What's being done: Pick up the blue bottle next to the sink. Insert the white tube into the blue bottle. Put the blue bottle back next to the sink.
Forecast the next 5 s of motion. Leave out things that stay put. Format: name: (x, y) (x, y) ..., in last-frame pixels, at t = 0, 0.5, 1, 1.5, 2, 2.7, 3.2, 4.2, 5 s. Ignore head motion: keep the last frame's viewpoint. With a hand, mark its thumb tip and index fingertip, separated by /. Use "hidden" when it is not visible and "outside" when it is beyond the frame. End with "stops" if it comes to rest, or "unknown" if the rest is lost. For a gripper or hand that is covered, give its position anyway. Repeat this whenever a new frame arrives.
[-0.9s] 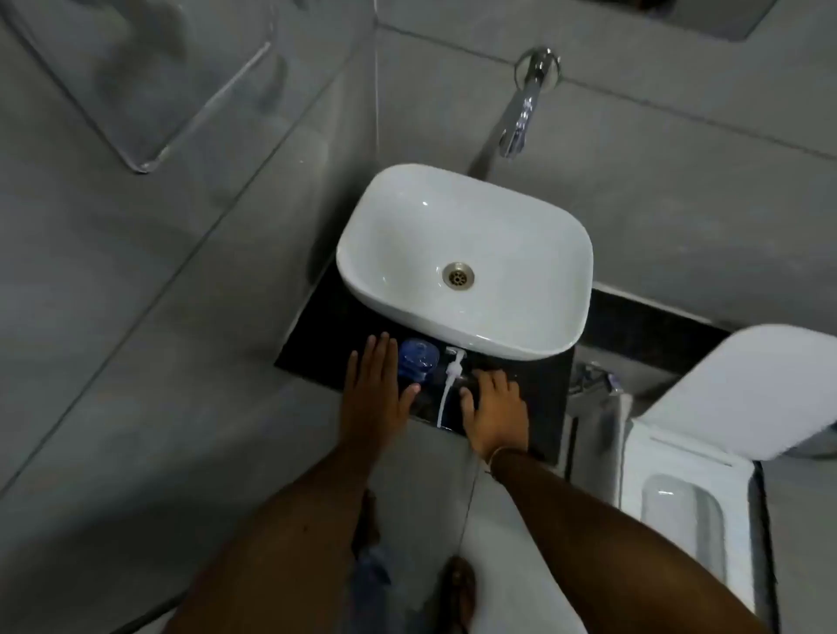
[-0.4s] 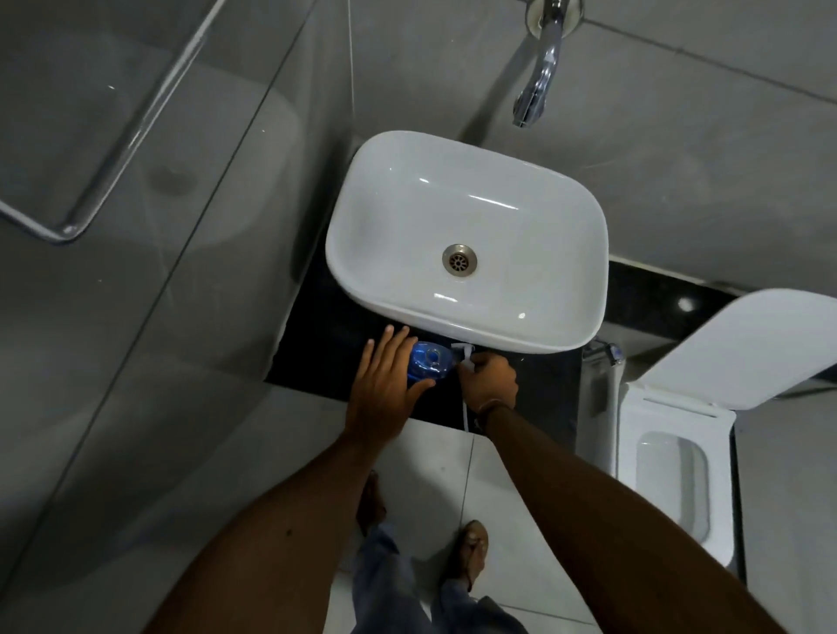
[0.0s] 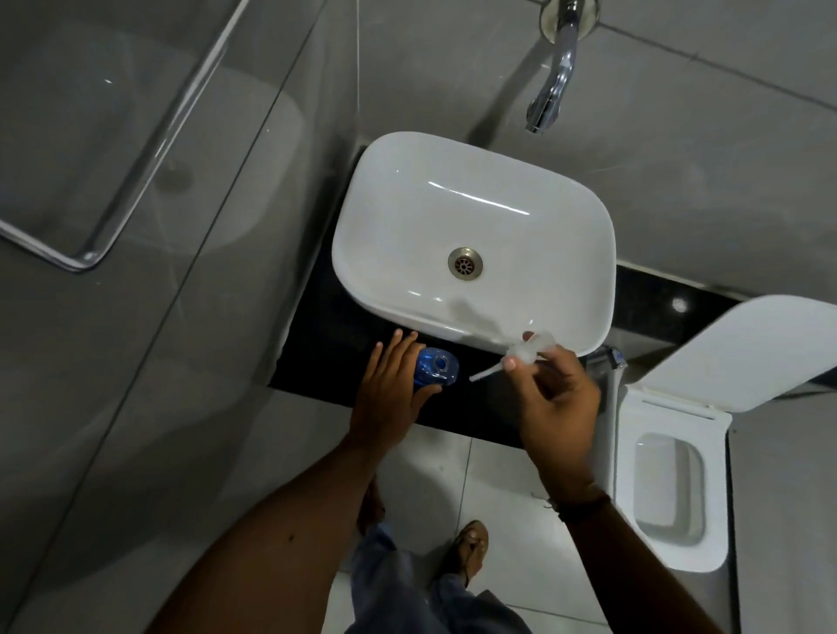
blue soap bottle: (435, 367) (432, 369) (433, 368) (435, 368) (435, 367) (433, 368) (436, 368) (435, 367) (411, 364)
white pump head with tube: (522, 354) (461, 352) (442, 361) (447, 363) (443, 364) (442, 364) (442, 363) (444, 365) (417, 359)
left hand: (438, 380)/(416, 344) (438, 382)/(415, 345) (434, 381)/(416, 346) (426, 375)/(415, 346) (423, 374)/(415, 346) (434, 380)/(415, 346) (426, 376)/(415, 345) (435, 384)/(414, 348) (411, 379)/(394, 340)
right hand: (511, 364)/(518, 347) (453, 362)/(457, 352) (428, 372)/(441, 362) (422, 396)/(452, 369) (422, 392)/(454, 369) (431, 372)/(440, 358) (426, 379)/(457, 344) (450, 405)/(469, 349) (434, 390)/(435, 354)

